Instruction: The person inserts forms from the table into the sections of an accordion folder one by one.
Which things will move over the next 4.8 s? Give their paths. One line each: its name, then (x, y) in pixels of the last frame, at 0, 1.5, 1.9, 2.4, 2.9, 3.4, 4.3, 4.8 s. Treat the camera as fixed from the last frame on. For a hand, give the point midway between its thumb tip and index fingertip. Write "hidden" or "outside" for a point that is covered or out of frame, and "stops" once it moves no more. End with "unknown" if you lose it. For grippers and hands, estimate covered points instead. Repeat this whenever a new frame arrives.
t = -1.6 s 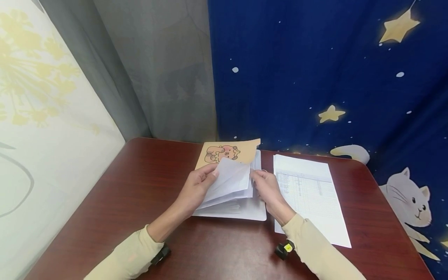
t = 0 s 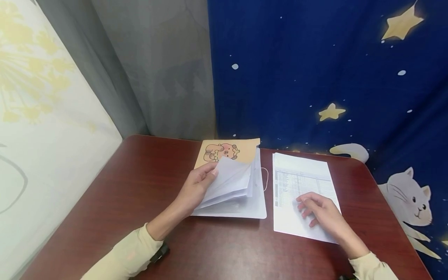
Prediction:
white printed form: (307, 191) (307, 191) (307, 193) (307, 193) (308, 192) (308, 191) (312, 183) (309, 177)
right hand: (296, 200) (338, 202) (334, 205) (335, 206) (334, 207) (337, 205) (337, 201) (334, 195)

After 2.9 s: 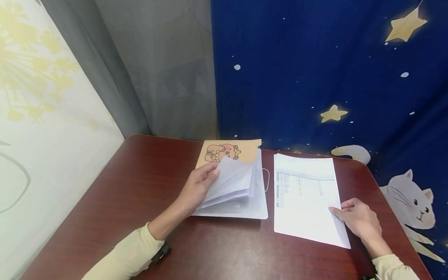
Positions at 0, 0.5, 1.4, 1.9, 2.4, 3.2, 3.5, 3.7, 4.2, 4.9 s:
white printed form: (309, 194) (309, 193) (313, 185) (310, 179) (298, 172) (289, 175) (288, 176) (289, 175) (288, 177) (280, 173)
right hand: (335, 209) (338, 207) (338, 203) (335, 196) (325, 192) (316, 192) (315, 195) (315, 196) (314, 196) (308, 190)

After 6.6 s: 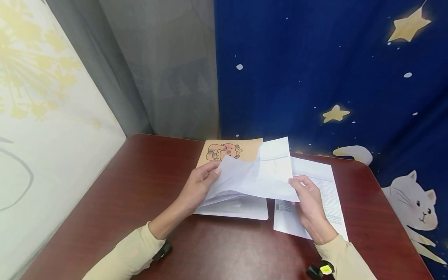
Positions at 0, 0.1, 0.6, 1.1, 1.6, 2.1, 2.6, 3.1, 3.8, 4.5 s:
white printed form: (260, 171) (258, 171) (252, 171) (245, 171) (240, 172) (236, 174) (234, 175) (235, 174) (234, 175) hidden
right hand: (286, 181) (285, 181) (278, 178) (268, 176) (259, 176) (251, 175) (247, 177) (250, 176) (250, 177) (263, 173)

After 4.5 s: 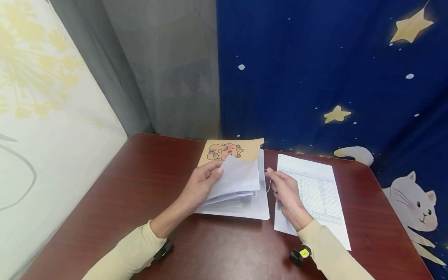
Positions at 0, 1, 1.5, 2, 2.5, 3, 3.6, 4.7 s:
right hand: (263, 172) (307, 190) (325, 199) (339, 205) (336, 208) (334, 212) (334, 211) (334, 204)

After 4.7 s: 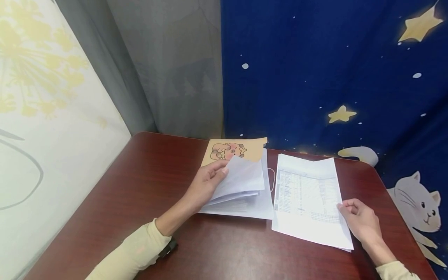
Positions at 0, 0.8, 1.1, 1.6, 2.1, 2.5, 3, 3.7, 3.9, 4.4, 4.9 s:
white printed form: (309, 195) (317, 182) (315, 175) (311, 169) (298, 174) (290, 176) (283, 173) (273, 171) (270, 171) (262, 171) (255, 173)
right hand: (338, 205) (343, 199) (342, 193) (335, 187) (324, 192) (314, 192) (306, 188) (296, 183) (293, 181) (285, 181) (277, 178)

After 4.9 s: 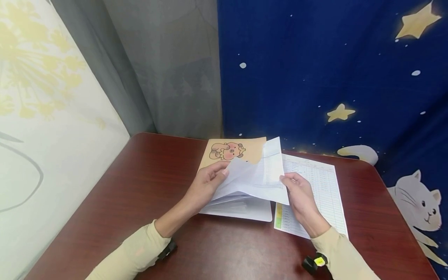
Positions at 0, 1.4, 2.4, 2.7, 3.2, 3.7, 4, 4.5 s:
white printed form: (254, 172) (243, 174) (240, 174) (238, 174) (237, 176) hidden hidden hidden
right hand: (276, 177) (259, 171) (255, 169) (253, 170) (252, 171) (267, 169) (276, 173) (294, 186)

